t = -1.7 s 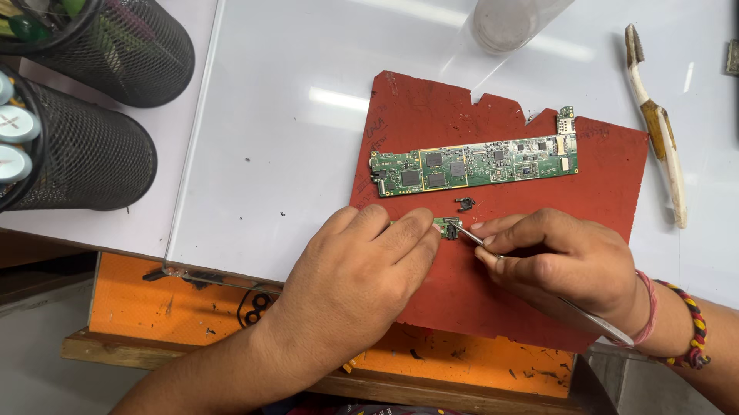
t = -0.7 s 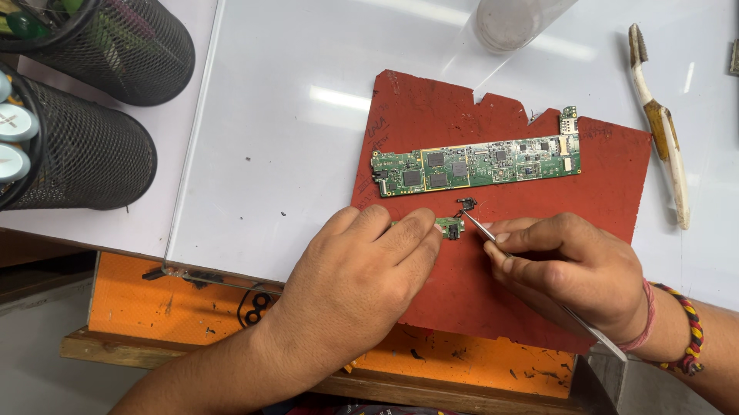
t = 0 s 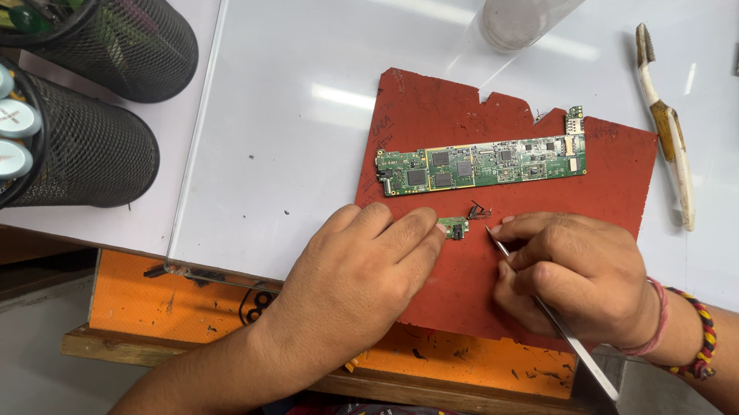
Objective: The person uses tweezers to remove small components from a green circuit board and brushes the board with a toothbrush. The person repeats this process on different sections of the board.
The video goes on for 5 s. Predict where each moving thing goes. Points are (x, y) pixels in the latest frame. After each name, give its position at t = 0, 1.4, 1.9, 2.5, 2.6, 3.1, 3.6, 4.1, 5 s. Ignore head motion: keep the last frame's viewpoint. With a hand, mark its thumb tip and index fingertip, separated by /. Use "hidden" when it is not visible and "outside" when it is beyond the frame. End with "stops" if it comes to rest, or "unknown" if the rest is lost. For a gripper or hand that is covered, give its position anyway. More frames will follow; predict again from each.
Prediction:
metal tweezers: (554, 317) (590, 270) (571, 281) (555, 287) (554, 286) (552, 281) (554, 279) (563, 278) (571, 268)
small black component: (475, 212) (482, 209) (495, 214) stops
left hand: (421, 259)/(435, 229) (423, 254)/(437, 231) (438, 263)/(437, 227) (440, 257)/(435, 234) stops
right hand: (503, 253)/(530, 276) (514, 237)/(547, 245) (499, 259)/(532, 264) (488, 263)/(520, 267) (488, 265)/(518, 269) (486, 262)/(520, 268) (488, 261)/(521, 268) (492, 263)/(522, 263) (495, 254)/(532, 265)

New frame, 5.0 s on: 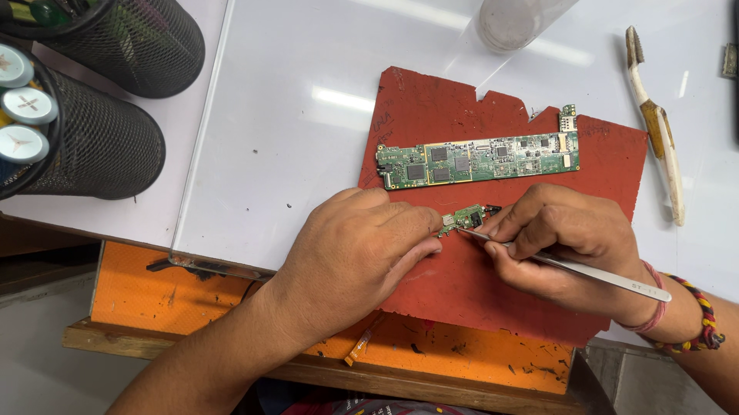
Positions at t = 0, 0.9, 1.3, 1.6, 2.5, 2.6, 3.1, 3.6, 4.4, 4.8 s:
left hand: (437, 252)/(432, 233) (436, 250)/(431, 231) (435, 250)/(433, 235) (437, 250)/(431, 240) (437, 249)/(433, 237) (436, 250)/(433, 239) (438, 250)/(432, 238) (437, 250)/(434, 239) (432, 236)/(429, 225) (436, 245)/(448, 208)

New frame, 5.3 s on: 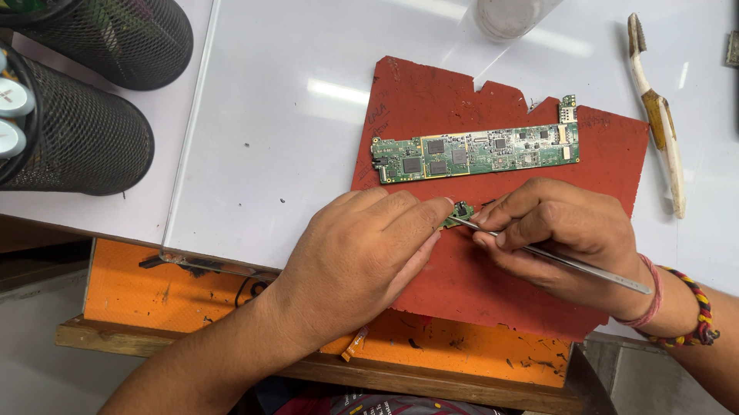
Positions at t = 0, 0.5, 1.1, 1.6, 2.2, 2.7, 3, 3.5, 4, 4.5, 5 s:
metal tweezers: (551, 255) (551, 255) (563, 259) (562, 260) (554, 257) (550, 259) (554, 259) (572, 259) (550, 271) (547, 265) (545, 261)
left hand: (435, 239)/(446, 208) (434, 239)/(445, 209) (433, 241)/(444, 211) (431, 243)/(444, 212) (431, 243)/(443, 212) (432, 243)/(442, 213) (434, 239)/(446, 206) (440, 256)/(454, 211) (429, 241)/(443, 216) (442, 240)/(433, 225) (439, 241)/(429, 228)
right hand: (484, 246)/(515, 247) (485, 245)/(516, 248) (491, 244)/(524, 252) (488, 246)/(526, 254) (484, 248)/(519, 250) (480, 247)/(515, 249) (488, 247)/(519, 248) (508, 243)/(538, 245) (481, 256)/(512, 258) (480, 250)/(517, 253) (480, 248)/(513, 250)

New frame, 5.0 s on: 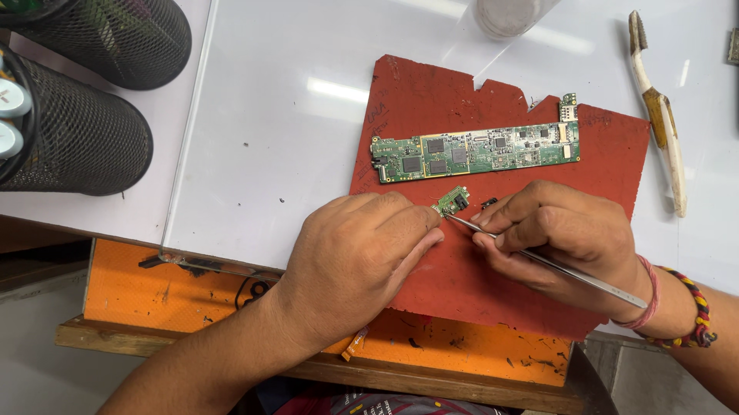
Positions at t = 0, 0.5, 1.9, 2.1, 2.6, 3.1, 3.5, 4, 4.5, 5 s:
metal tweezers: (545, 261) (548, 255) (554, 254) (554, 254) (522, 205) (516, 208) stops
white and yellow toothbrush: (658, 113) (658, 113) (658, 113) (658, 113) (658, 113) (652, 109) (634, 118) (505, 239) (512, 248) (512, 248)
left hand: (439, 240)/(429, 227) (438, 240)/(430, 229) (438, 240)/(430, 229) (439, 239)/(430, 230) (439, 236)/(428, 227) (439, 237)/(420, 231) (415, 254)/(419, 228) (427, 243)/(429, 220) stops
right hand: (481, 247)/(513, 249) (482, 241)/(517, 247) (485, 241)/(518, 245) (485, 241)/(518, 244) (506, 216)/(534, 211) (621, 150)/(652, 114) (645, 153)/(645, 108) (513, 275)/(483, 213) (515, 277)/(489, 214) (526, 280)/(499, 223)

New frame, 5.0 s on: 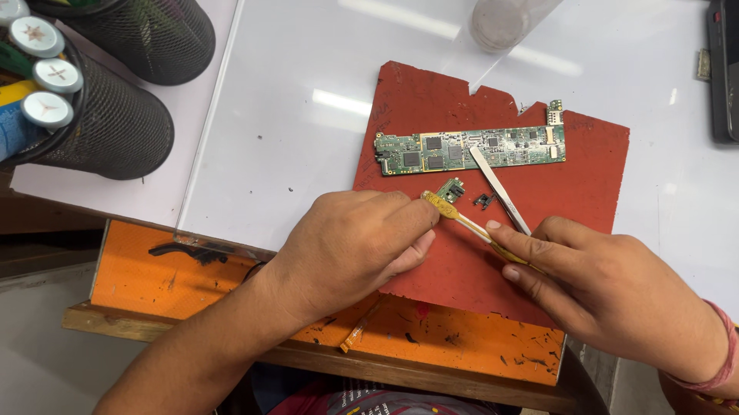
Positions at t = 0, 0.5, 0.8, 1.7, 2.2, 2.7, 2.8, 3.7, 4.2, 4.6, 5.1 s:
small green circuit board: (448, 193) (448, 193) (447, 193) (445, 194) (445, 195) (443, 194) (442, 193) (449, 206) (450, 216) stops
metal tweezers: (506, 201) (506, 201) (506, 201) (506, 201) (506, 201) (506, 201) (506, 201) (547, 210) (558, 263) (556, 257) (554, 253)
white and yellow toothbrush: (506, 250) (505, 251) (510, 251) (505, 249) (519, 258) (563, 173) (564, 162) (544, 166) stops
left hand: (429, 237)/(423, 224) (430, 234)/(420, 225) (429, 234)/(420, 225) (427, 235)/(416, 226) (429, 238)/(417, 227) (428, 243)/(420, 227) (434, 243)/(419, 234) (440, 257)/(418, 239) (443, 274)/(420, 251) (445, 271)/(431, 242) (446, 269)/(432, 243)
right hand: (520, 283)/(494, 228) (509, 281)/(483, 226) (512, 280)/(482, 224) (518, 279)/(482, 226) (525, 285)/(491, 232) (556, 195)/(569, 142) (559, 186)/(578, 138) (556, 238)/(541, 217) (497, 254)/(525, 256) (492, 250)/(521, 256) (490, 250)/(517, 255)

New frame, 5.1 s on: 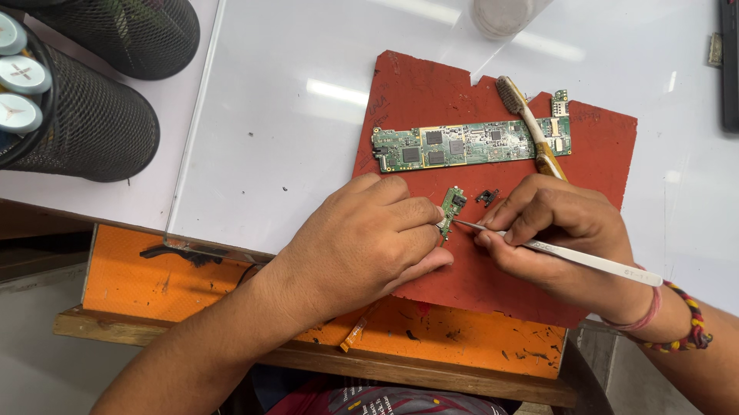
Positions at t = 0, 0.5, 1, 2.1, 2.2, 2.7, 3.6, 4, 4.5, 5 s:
left hand: (447, 265)/(432, 238) (448, 265)/(428, 240) (445, 275)/(425, 244) (443, 285)/(436, 248) (443, 285)/(436, 247) (443, 285)/(437, 248) (443, 284)/(432, 255) stops
right hand: (491, 244)/(518, 249) (488, 243)/(519, 248) (501, 231)/(526, 239) (487, 244)/(516, 249) (488, 244)/(517, 249) (490, 245)/(522, 252) (483, 242)/(511, 246) stops

